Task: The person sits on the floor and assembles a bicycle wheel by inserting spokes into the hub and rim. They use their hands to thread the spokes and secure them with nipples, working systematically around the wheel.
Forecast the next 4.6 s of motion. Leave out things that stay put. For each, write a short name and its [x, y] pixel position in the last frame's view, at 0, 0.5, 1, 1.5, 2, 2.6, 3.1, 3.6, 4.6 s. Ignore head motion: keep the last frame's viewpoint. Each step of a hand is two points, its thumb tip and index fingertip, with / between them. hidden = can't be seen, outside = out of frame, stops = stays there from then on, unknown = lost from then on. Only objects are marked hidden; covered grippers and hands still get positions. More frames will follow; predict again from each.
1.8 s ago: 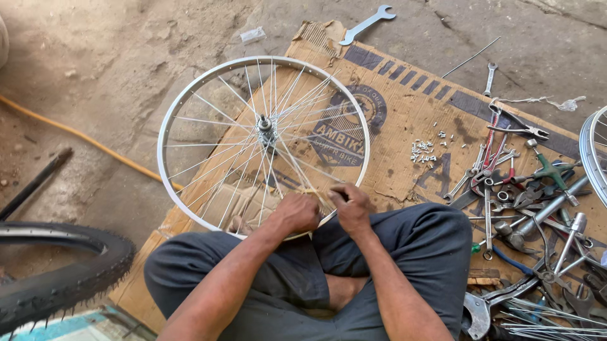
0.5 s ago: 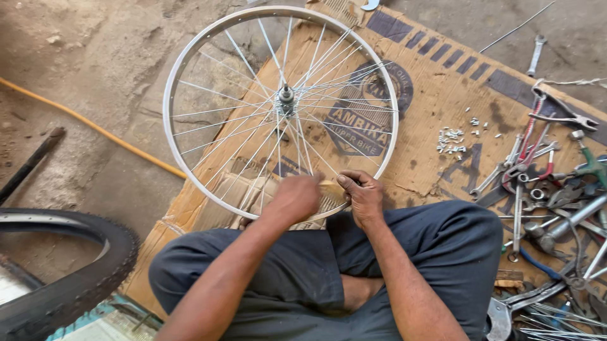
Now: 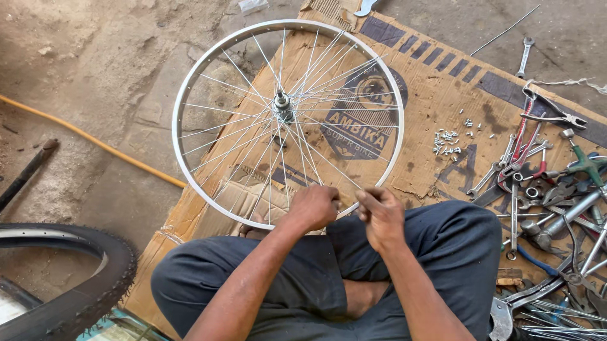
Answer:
left hand: [333, 203]/[333, 203] [352, 201]/[346, 198] [355, 198]/[350, 199] [353, 198]/[349, 204] [352, 202]/[348, 200] [354, 197]/[344, 200] [351, 198]/[351, 203] [352, 194]/[341, 199] [304, 185]/[302, 179]
right hand: [362, 193]/[365, 191] [372, 205]/[372, 202] [357, 212]/[361, 210] [353, 210]/[361, 208] [354, 213]/[356, 211] [359, 209]/[360, 205] [362, 209]/[362, 205] [361, 207]/[361, 205] [307, 132]/[303, 124]

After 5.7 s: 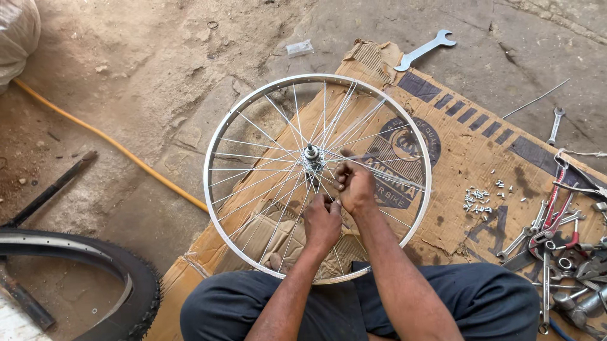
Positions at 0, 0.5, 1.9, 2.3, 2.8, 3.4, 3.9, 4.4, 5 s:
left hand: [336, 201]/[330, 200] [338, 203]/[333, 202] [367, 256]/[360, 252] [371, 247]/[366, 243] stops
right hand: [348, 160]/[343, 151] [330, 152]/[331, 154] [399, 261]/[393, 256] [379, 270]/[381, 265] [375, 266]/[378, 265] [373, 266]/[378, 268] [374, 263]/[379, 264] stops

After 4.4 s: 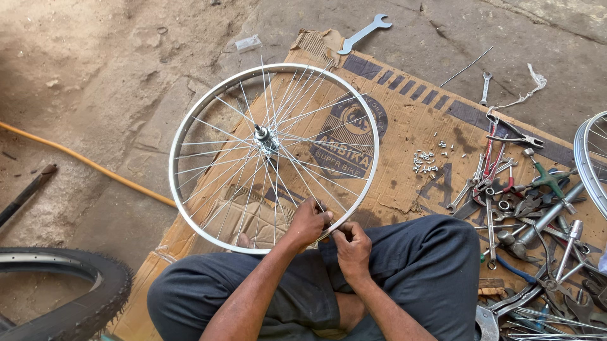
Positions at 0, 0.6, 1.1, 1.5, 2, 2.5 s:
left hand: [332, 211]/[327, 209] [334, 214]/[327, 212] [331, 221]/[328, 221] [332, 220]/[325, 222] [333, 224]/[329, 225] [332, 214]/[327, 218]
right hand: [335, 230]/[337, 230] [335, 231]/[338, 228] [334, 233]/[335, 230] [335, 233]/[335, 232] [359, 222]/[358, 217] [376, 204]/[378, 200]

